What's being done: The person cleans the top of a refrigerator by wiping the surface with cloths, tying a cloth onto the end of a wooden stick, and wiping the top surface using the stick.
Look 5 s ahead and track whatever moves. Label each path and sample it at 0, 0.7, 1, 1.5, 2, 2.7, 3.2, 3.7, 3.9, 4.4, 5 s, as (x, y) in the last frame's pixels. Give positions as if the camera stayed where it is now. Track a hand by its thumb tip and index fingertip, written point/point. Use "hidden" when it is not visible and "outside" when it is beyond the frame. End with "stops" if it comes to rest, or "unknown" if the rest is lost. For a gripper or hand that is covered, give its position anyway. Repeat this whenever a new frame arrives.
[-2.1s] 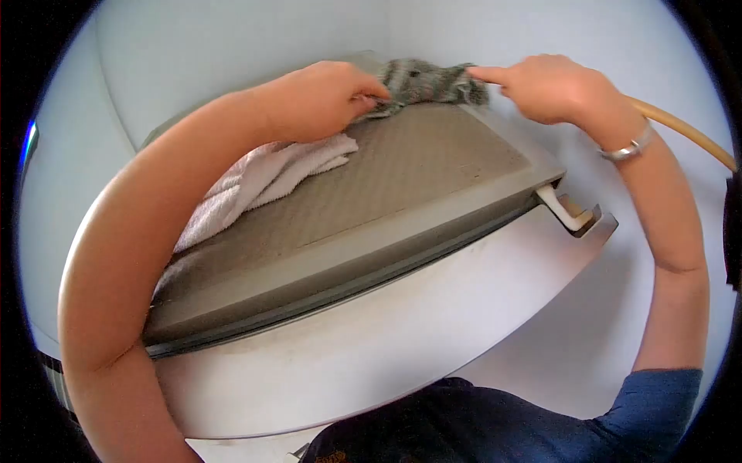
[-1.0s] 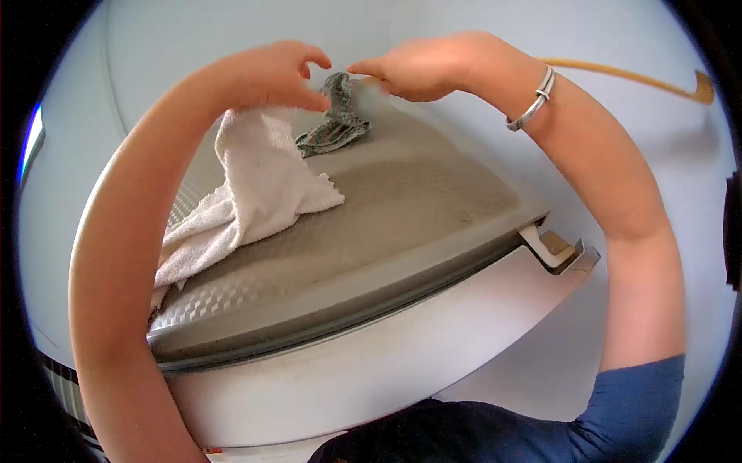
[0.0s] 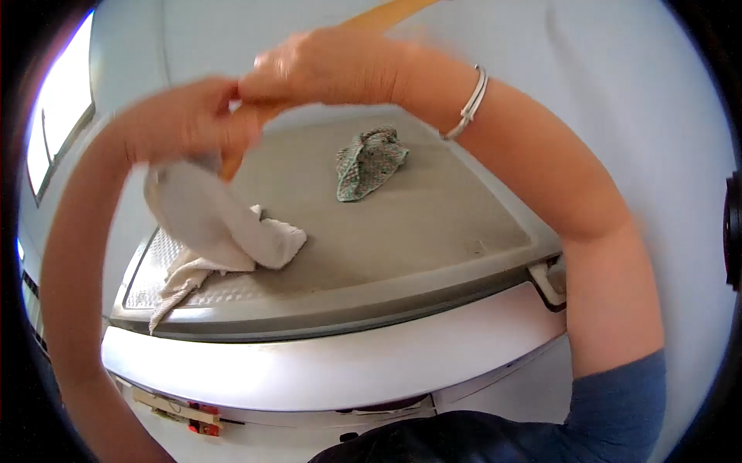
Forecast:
green knitted cloth: (369, 164) (359, 166) (477, 186) (440, 142) (511, 227) (434, 131) (412, 120) (409, 138) (338, 146) (421, 131) (397, 121)
white cloth: (215, 231) (232, 266) (248, 269) (251, 277) (252, 274) (254, 285) (249, 293) (251, 294) (247, 290) (243, 291) (346, 278)
wooden back scratcher stick: (348, 31) (219, 133) (224, 142) (231, 143) (228, 151) (224, 150) (221, 152) (222, 147) (220, 147) (210, 155) (286, 94)
left hand: (263, 137)/(263, 123) (224, 212)/(224, 203) (236, 213)/(235, 205) (240, 216)/(237, 209) (242, 211)/(240, 214) (240, 227)/(239, 224) (235, 231)/(233, 217) (238, 225)/(237, 221) (233, 227)/(232, 221) (224, 231)/(224, 228) (324, 193)/(305, 193)
right hand: (269, 107)/(255, 99) (346, 159)/(362, 160) (462, 181)/(463, 173) (433, 132)/(440, 138) (506, 212)/(528, 214) (430, 134)/(445, 131) (405, 120)/(409, 119) (420, 146)/(411, 146) (336, 151)/(344, 153) (413, 133)/(414, 133) (403, 128)/(399, 131)

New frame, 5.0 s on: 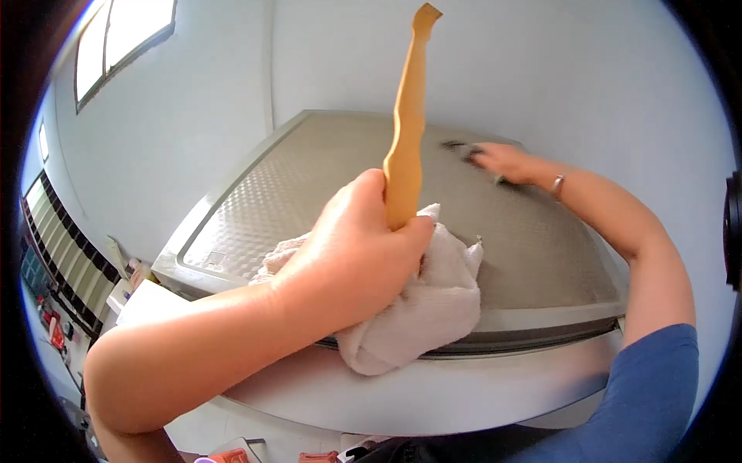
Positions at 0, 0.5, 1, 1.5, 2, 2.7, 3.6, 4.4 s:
green knitted cloth: (470, 154) (482, 168) (532, 272) (465, 268) (596, 250) (598, 199) (554, 167) (503, 131)
white cloth: (423, 295) (393, 300) (363, 292) (321, 257) (284, 249) (162, 195) (196, 267) (173, 240)
wooden back scratcher stick: (409, 122) (388, 103) (365, 85) (340, 30) outside (124, 10) (170, 45) (155, 3)
left hand: (428, 223)/(400, 212) (388, 219)/(368, 202) (359, 197)/(344, 186) (338, 144)/(320, 139) (310, 86)/(297, 58) (125, 94)/(127, 101) (168, 165)/(179, 140) (135, 121)/(148, 112)
right hand: (472, 162)/(465, 161) (490, 175)/(473, 168) (563, 301)/(523, 269) (483, 299)/(432, 262) (601, 269)/(582, 242) (617, 221)/(603, 214) (545, 157)/(551, 155) (514, 62)/(476, 80)

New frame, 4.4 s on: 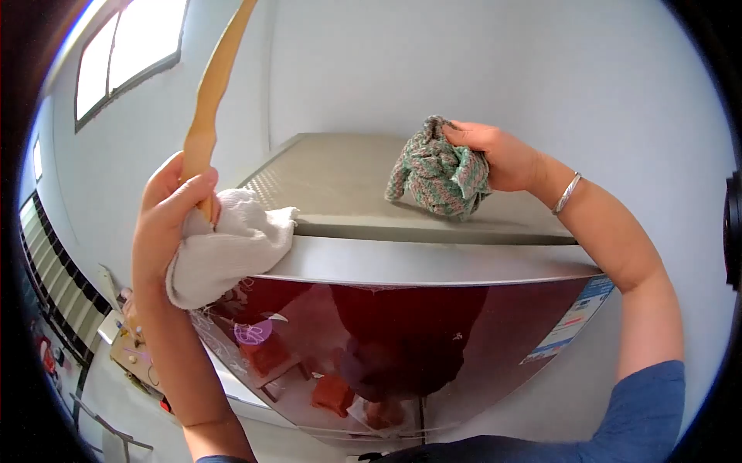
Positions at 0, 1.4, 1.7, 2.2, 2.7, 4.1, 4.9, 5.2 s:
green knitted cloth: (438, 171) (319, 137) (318, 138) (240, 196) (186, 368) (346, 411) (498, 365) (494, 359)
white cloth: (230, 245) (366, 232) (388, 229) (522, 210) (401, 216) (281, 274) (598, 262) (596, 260)
wooden back scratcher stick: (213, 87) (247, 111) (244, 108) (185, 122) (88, 329) (252, 392) (396, 293) (400, 288)
left hand: (207, 168)/(211, 162) (305, 134)/(290, 129) (295, 123)/(281, 118) (198, 153)/(205, 153) (99, 333)/(105, 309) (324, 406)/(321, 402) (477, 363)/(466, 327) (477, 358)/(450, 327)
right hand: (441, 124)/(419, 138) (369, 239)/(386, 203) (434, 219)/(442, 205) (541, 184)/(533, 178) (397, 209)/(384, 197) (312, 277)/(272, 265) (612, 256)/(610, 262) (594, 267)/(600, 268)

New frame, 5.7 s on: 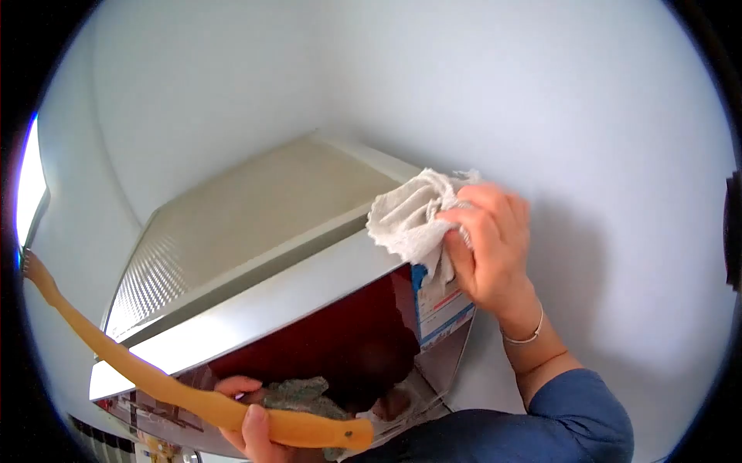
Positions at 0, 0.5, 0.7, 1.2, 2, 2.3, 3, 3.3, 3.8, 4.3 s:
green knitted cloth: (299, 397) (285, 398) (280, 399) (289, 399) (268, 392) (248, 402) (243, 424) (165, 401) (112, 306) (111, 305)
white cloth: (414, 220) (244, 374) (364, 213) (384, 189) (200, 255) (280, 196) (193, 257) stops
wooden back scratcher stick: (156, 382) (125, 357) (134, 370) (135, 367) (132, 362) (139, 376) (104, 332) (98, 240) (128, 225) (135, 245)
left hand: (249, 406)/(243, 382) (223, 411)/(197, 378) (236, 406)/(229, 394) (238, 404)/(234, 392) (232, 407)/(223, 388) (217, 412)/(213, 399) (151, 359)/(173, 341) (105, 362)/(111, 336) (97, 295)/(96, 290) (136, 252)/(130, 235)
right hand: (445, 231)/(452, 216) (283, 415)/(264, 397) (398, 218)/(400, 171) (408, 183)/(438, 203) (215, 263)/(208, 253) (284, 204)/(286, 195) (226, 406)/(147, 350) (207, 298)/(157, 232) (246, 273)/(198, 212) (200, 286)/(199, 228)

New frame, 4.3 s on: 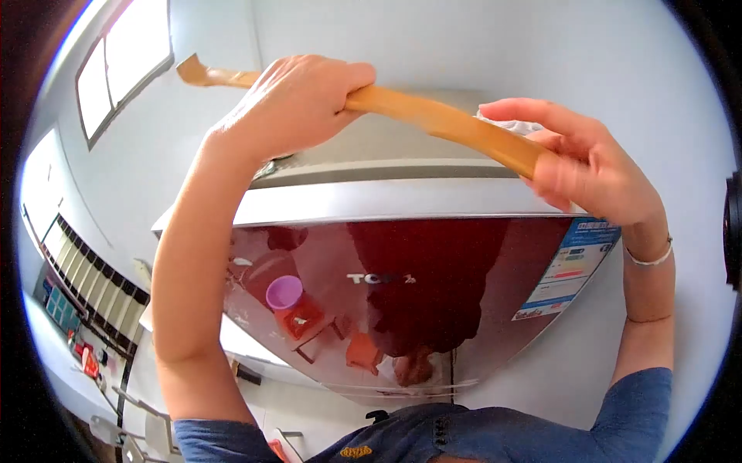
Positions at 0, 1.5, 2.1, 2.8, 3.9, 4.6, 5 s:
white cloth: (512, 124) (336, 121) (274, 113) (308, 110) (443, 104) (473, 88) (474, 94)
wooden back scratcher stick: (388, 103) (310, 167) (266, 157) (264, 156) (325, 162) (320, 174) (324, 174)
left hand: (348, 115)/(350, 96) (309, 187)/(311, 147) (336, 171)/(321, 149) (327, 177)/(311, 160) (329, 185)/(322, 143) (327, 195)/(317, 153) (327, 194)/(315, 152)
right hand: (537, 173)/(495, 128) (346, 122)/(341, 119) (273, 122)/(273, 120) (318, 109)/(320, 116) (467, 115)/(455, 113) (469, 87)/(472, 92) (463, 97)/(474, 106)

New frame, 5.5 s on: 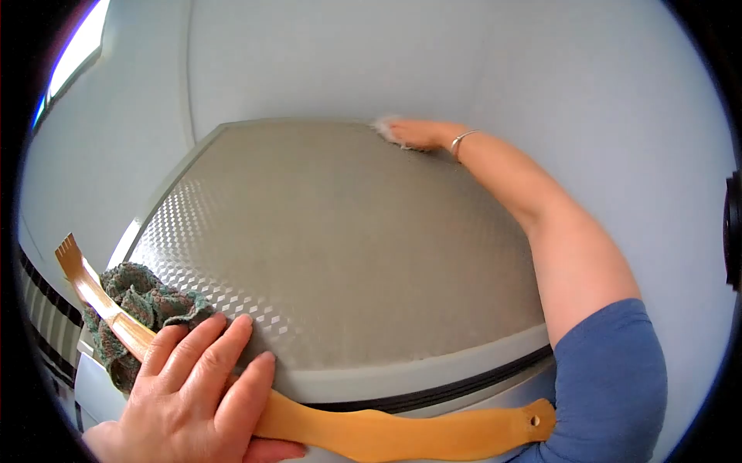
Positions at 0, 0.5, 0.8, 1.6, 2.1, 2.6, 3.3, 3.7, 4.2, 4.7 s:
white cloth: (390, 131) (324, 148) (318, 145) (392, 143) (327, 173) (355, 239) (488, 222) (557, 189) outside outside
wooden back scratcher stick: (284, 417) (283, 416) (277, 417) (264, 395) (269, 391) (271, 383) (330, 388) (101, 229) (153, 439) (230, 442)
left hand: (278, 437)/(256, 351) (301, 454)/(252, 365) (293, 452)/(248, 366) (273, 434)/(242, 353) (274, 424)/(241, 350) (246, 408)/(226, 353) (292, 444)/(215, 364) (100, 325)/(60, 300) outside outside
right hand: (392, 139)/(382, 135) (337, 150)/(328, 145) (314, 152)/(311, 150) (410, 159)/(400, 156) (368, 190)/(349, 180) (388, 204)/(360, 211) (537, 128)/(492, 155) (602, 106)/(565, 125) outside/(448, 456) (292, 462)/(284, 458)

